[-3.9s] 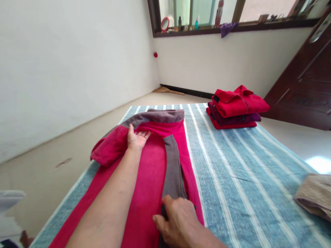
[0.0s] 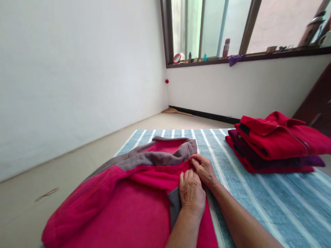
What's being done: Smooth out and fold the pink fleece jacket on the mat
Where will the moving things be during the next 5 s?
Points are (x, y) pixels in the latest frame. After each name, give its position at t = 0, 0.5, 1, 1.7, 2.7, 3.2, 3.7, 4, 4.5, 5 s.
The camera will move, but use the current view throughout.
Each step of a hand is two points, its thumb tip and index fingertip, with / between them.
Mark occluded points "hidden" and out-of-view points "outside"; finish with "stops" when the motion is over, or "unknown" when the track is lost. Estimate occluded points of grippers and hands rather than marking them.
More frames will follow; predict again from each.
left hand: (195, 180)/(198, 171) (194, 175)/(199, 174) (195, 177)/(200, 178) stops
right hand: (192, 159)/(189, 160) (192, 159)/(190, 160) (192, 159)/(190, 159) (192, 159)/(190, 160) (192, 159)/(190, 159) (197, 163)/(192, 159) (200, 160)/(196, 160) (201, 160)/(199, 159) (202, 159)/(200, 158) (203, 158)/(202, 158)

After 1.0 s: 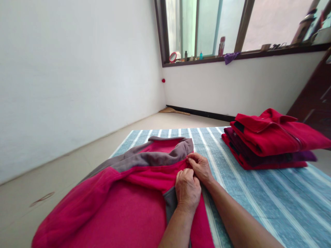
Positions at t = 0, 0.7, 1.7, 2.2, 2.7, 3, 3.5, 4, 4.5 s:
right hand: (188, 159)/(186, 159) (188, 158)/(186, 159) (188, 158)/(186, 159) (193, 163)/(188, 159) (196, 160)/(192, 160) (197, 159)/(194, 158) (197, 158)/(196, 157) (198, 158)/(197, 157) (199, 157)/(196, 154)

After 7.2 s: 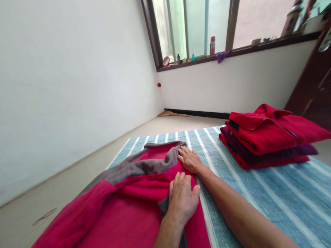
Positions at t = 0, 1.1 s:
left hand: (196, 186)/(191, 178) (174, 149)/(178, 155)

